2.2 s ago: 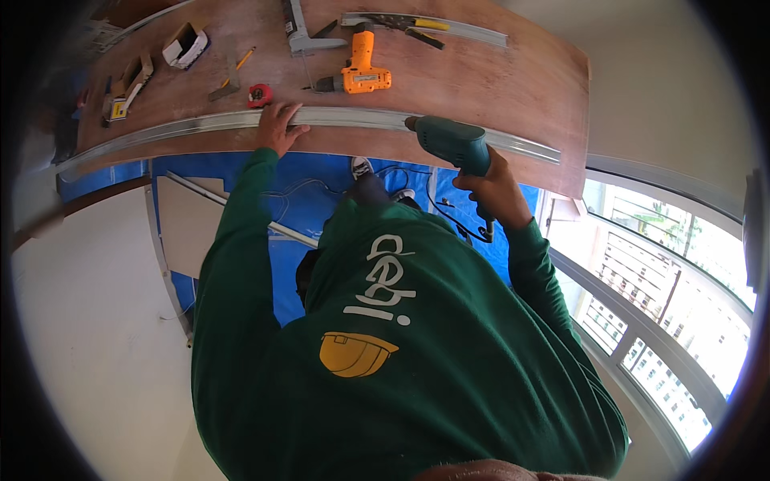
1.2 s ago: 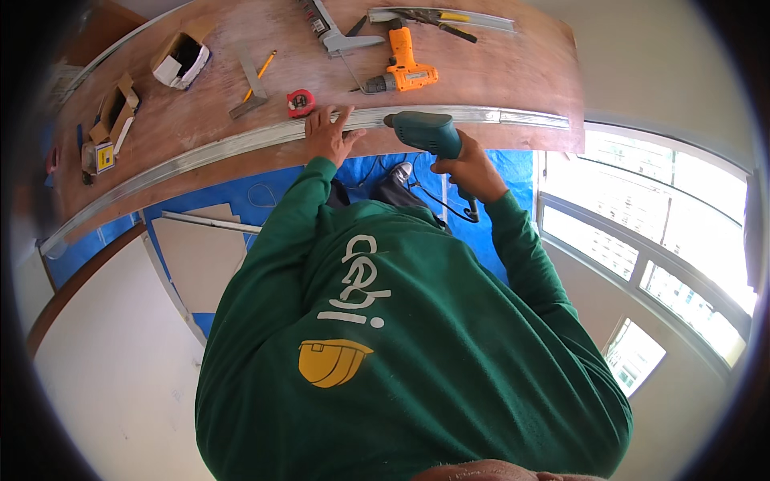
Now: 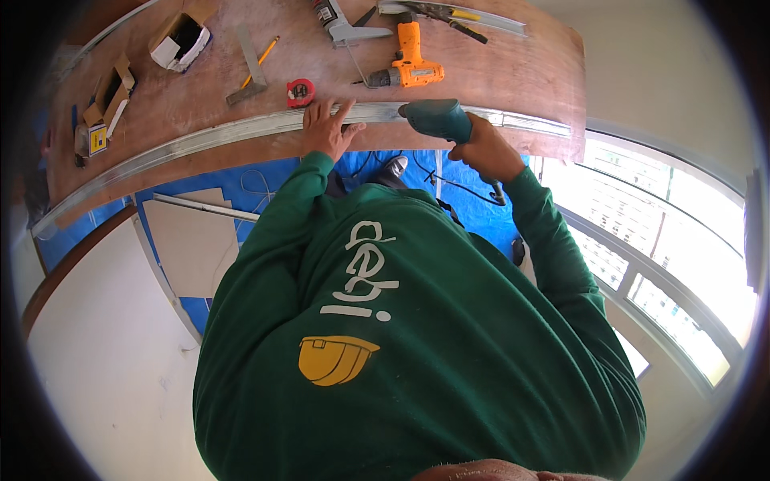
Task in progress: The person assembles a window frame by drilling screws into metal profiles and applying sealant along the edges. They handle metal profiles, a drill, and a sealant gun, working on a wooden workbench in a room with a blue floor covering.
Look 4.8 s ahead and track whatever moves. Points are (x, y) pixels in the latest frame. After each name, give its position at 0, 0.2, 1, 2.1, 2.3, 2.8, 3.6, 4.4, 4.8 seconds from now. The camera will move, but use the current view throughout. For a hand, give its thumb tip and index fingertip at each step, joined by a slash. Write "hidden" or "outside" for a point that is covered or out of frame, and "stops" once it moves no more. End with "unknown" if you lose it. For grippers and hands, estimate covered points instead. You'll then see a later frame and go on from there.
left hand: (363, 126)/(352, 99) (364, 125)/(354, 100) (362, 123)/(351, 97) (267, 133)/(250, 114) (271, 124)/(251, 113) (275, 123)/(249, 116) (280, 118)/(256, 111) (282, 132)/(265, 107) (281, 133)/(264, 108)
right hand: (452, 154)/(453, 131) (457, 145)/(455, 126) (446, 142)/(442, 117) (356, 142)/(352, 109) (329, 144)/(328, 113) (333, 161)/(335, 124) (332, 148)/(331, 115) (328, 112)/(318, 91) (319, 121)/(309, 99)

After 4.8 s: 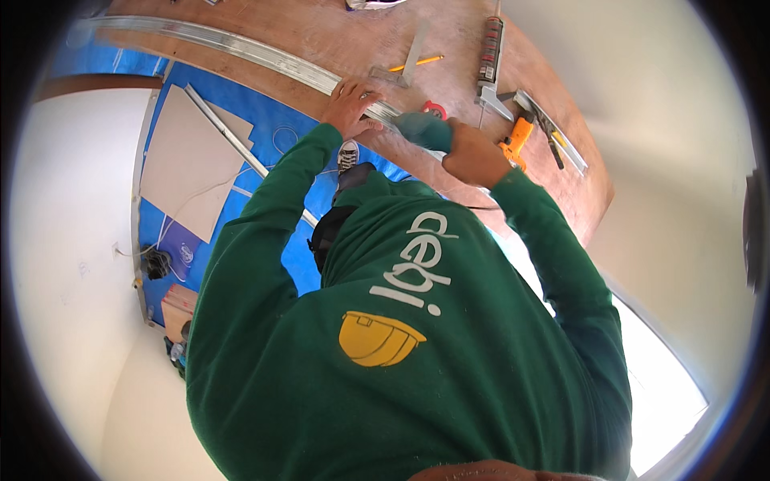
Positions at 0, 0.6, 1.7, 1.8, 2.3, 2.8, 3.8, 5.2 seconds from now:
long silver metal profile: (392, 117) (393, 128) (415, 147) (419, 148) (405, 138) (402, 137) stops
left hand: (380, 129)/(382, 97) (317, 103)/(327, 72) (467, 203)/(485, 183) (458, 193)/(472, 172) (436, 172)/(438, 148) (436, 175)/(441, 150) (437, 179)/(445, 153) (390, 148)/(396, 115)
right hand: (448, 155)/(445, 130) (492, 241)/(504, 209) (499, 285)/(509, 269) (499, 284)/(508, 270) (485, 263)/(497, 243) (481, 248)/(492, 226) (502, 229)/(504, 208) (514, 253)/(522, 224)

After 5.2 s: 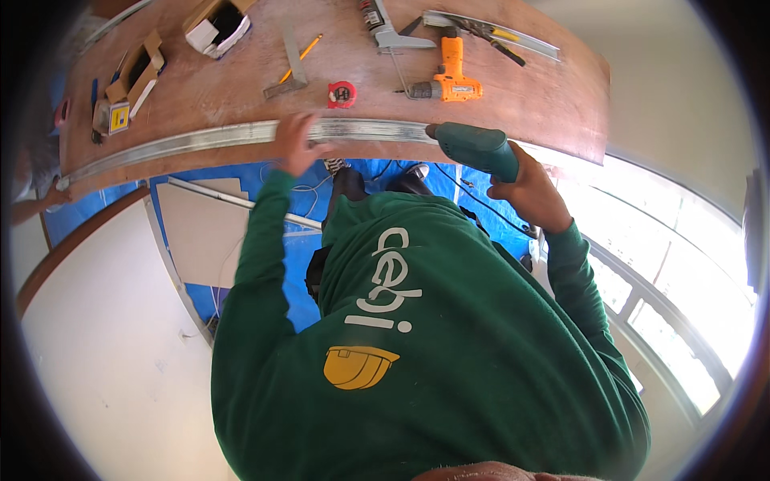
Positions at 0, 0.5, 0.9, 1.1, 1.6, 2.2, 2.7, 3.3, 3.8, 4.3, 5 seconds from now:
long silver metal profile: (334, 127) (334, 127) (325, 127) (297, 125) (302, 124) (296, 124) (295, 123) (295, 122) (309, 125) (374, 127) (359, 122)
left hand: (332, 144)/(318, 113) (283, 133)/(270, 120) (284, 129)/(272, 116) (286, 128)/(275, 115) (291, 126)/(278, 112) (290, 140)/(280, 112) (291, 139)/(282, 111) (289, 139)/(280, 111) (297, 142)/(286, 114) (401, 143)/(400, 115) (331, 143)/(325, 115)
right hand: (492, 192)/(491, 152) (420, 170)/(414, 140) (391, 122)/(384, 94) (354, 144)/(347, 116) (338, 145)/(331, 112) (329, 141)/(315, 110) (317, 136)/(315, 113) (311, 136)/(307, 116) (344, 154)/(335, 107) (466, 212)/(475, 176) (488, 204)/(492, 172)

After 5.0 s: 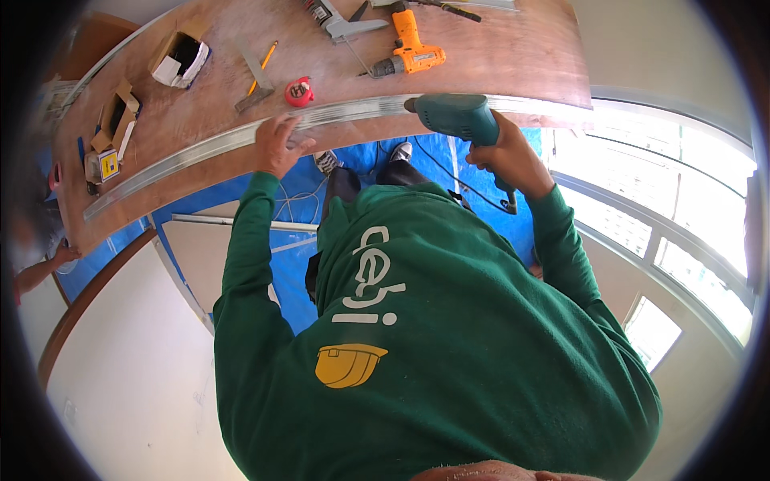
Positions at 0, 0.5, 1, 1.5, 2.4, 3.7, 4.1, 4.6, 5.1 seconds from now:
long silver metal profile: (331, 113) (330, 113) (310, 118) (307, 117) (305, 119) (306, 115) (280, 120) (261, 127) (269, 123)
left hand: (310, 140)/(298, 115) (303, 120)/(270, 119) (301, 121)/(270, 117) (295, 124)/(265, 116) (241, 150)/(225, 126) (247, 150)/(232, 124) (208, 146)/(197, 136) stops
right hand: (472, 158)/(468, 125) (381, 173)/(378, 138) (366, 151)/(364, 116) (356, 133)/(352, 110) (319, 150)/(323, 127) (331, 146)/(321, 110) (223, 146)/(220, 121) (214, 158)/(216, 132) (211, 140)/(213, 123)

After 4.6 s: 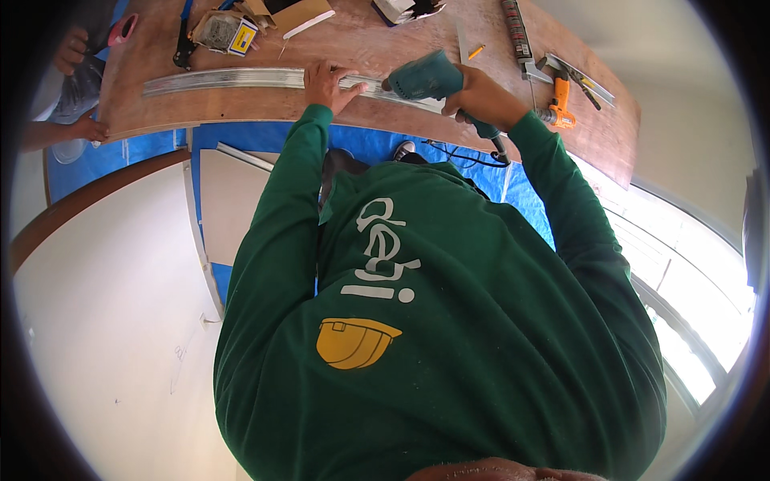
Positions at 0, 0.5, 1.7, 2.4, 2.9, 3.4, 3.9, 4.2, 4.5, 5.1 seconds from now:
long silver metal profile: (432, 102) (437, 102) (410, 97) (412, 101) (401, 94) (360, 84) (352, 82) (350, 84) (361, 84) (360, 85)
left hand: (365, 86)/(354, 71) (362, 85)/(350, 67) (329, 94)/(321, 68) (328, 94)/(320, 71) (259, 75)/(246, 64) (263, 74)/(250, 63) (263, 75)/(252, 60) (263, 76)/(252, 60) (254, 86)/(247, 60) (256, 89)/(250, 62)
right hand: (445, 110)/(441, 87) (444, 92)/(437, 76) (442, 99)/(429, 79) (437, 110)/(428, 83) (389, 72)/(384, 45) (285, 74)/(288, 45) (277, 73)/(279, 46) (276, 72)/(278, 50) (266, 62)/(265, 47) (266, 64)/(264, 51)

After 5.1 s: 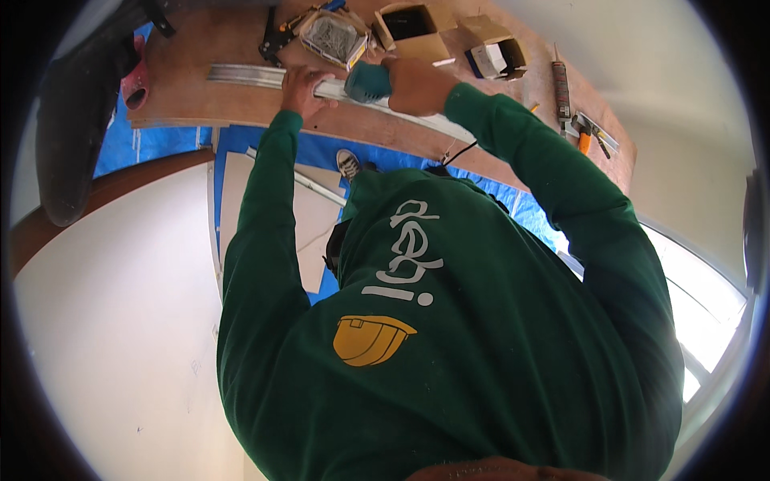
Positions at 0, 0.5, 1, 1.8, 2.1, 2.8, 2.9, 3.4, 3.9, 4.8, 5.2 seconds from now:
long silver metal profile: (439, 123) (431, 118) (424, 115) (397, 103) (395, 103) (395, 103) (396, 102) (399, 104) (401, 106) (437, 129) (437, 129)
left hand: (332, 104)/(331, 75) (334, 104)/(333, 76) (359, 105)/(342, 68) (363, 100)/(346, 71) (362, 99)/(345, 71) (362, 99)/(346, 70) (362, 99)/(345, 71) (364, 100)/(345, 72) (365, 99)/(344, 73) (358, 106)/(336, 73) (363, 137)/(342, 104)
right hand: (398, 94)/(386, 77) (397, 103)/(389, 74) (271, 48)/(271, 30) (215, 56)/(219, 45) (224, 56)/(225, 44) (226, 53)/(230, 42) (227, 55)/(226, 42) (227, 55)/(238, 49) (225, 51)/(235, 48) (405, 81)/(392, 56) (550, 222)/(551, 212)

